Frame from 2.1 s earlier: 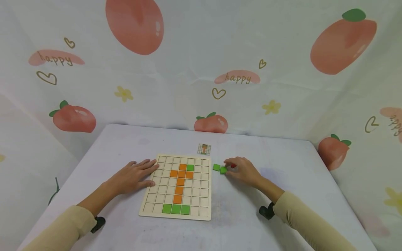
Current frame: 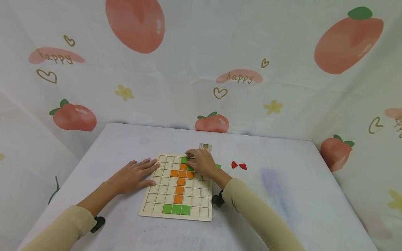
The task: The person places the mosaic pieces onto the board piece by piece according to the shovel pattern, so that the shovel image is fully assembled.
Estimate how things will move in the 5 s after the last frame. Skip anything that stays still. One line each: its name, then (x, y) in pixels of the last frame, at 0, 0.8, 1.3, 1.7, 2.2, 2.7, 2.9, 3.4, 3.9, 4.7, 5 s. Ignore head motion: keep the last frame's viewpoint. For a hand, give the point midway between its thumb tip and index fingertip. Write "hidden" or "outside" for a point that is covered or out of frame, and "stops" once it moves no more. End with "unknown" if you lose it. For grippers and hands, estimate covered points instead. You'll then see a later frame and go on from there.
green square tile: (218, 166) (218, 166) (218, 166) (217, 167) (216, 165) (211, 163) (204, 162) (184, 164) (179, 164) stops
right hand: (183, 159) (197, 162) (215, 168) (216, 167) (215, 165) (211, 162) (204, 161) (183, 163) (177, 164) stops

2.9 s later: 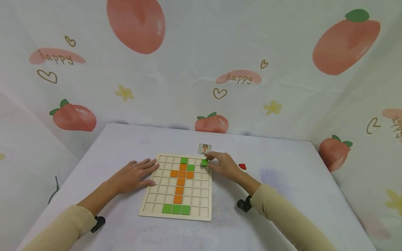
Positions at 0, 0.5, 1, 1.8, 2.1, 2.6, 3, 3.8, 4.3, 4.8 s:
green square tile: (204, 162) (184, 164) (179, 164) (178, 165) stops
right hand: (204, 161) (183, 163) (177, 164) (176, 164) (175, 165) (174, 165) (173, 165) (196, 163) (228, 162) (233, 163)

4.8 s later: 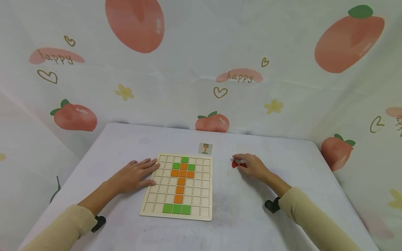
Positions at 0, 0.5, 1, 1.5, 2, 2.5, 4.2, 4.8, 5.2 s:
red quarter-circle tile: (234, 164) (233, 163) (224, 159) (210, 155) (195, 157) (187, 157) (177, 159) stops
right hand: (233, 163) (232, 163) (223, 159) (209, 155) (193, 157) (184, 156) (174, 157) stops

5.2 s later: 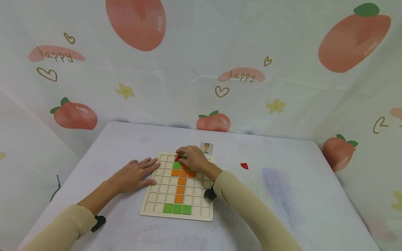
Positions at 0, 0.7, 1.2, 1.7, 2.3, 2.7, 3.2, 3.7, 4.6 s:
right hand: (174, 158) (194, 160) (225, 163) (244, 167) (244, 166) (244, 165) (245, 165) (241, 165) (236, 164)

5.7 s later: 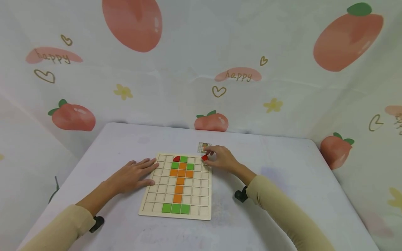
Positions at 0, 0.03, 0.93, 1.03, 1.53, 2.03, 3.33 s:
red quarter-circle tile: (205, 158) (204, 158) (193, 159) stops
right hand: (202, 157) (201, 157) (190, 159) stops

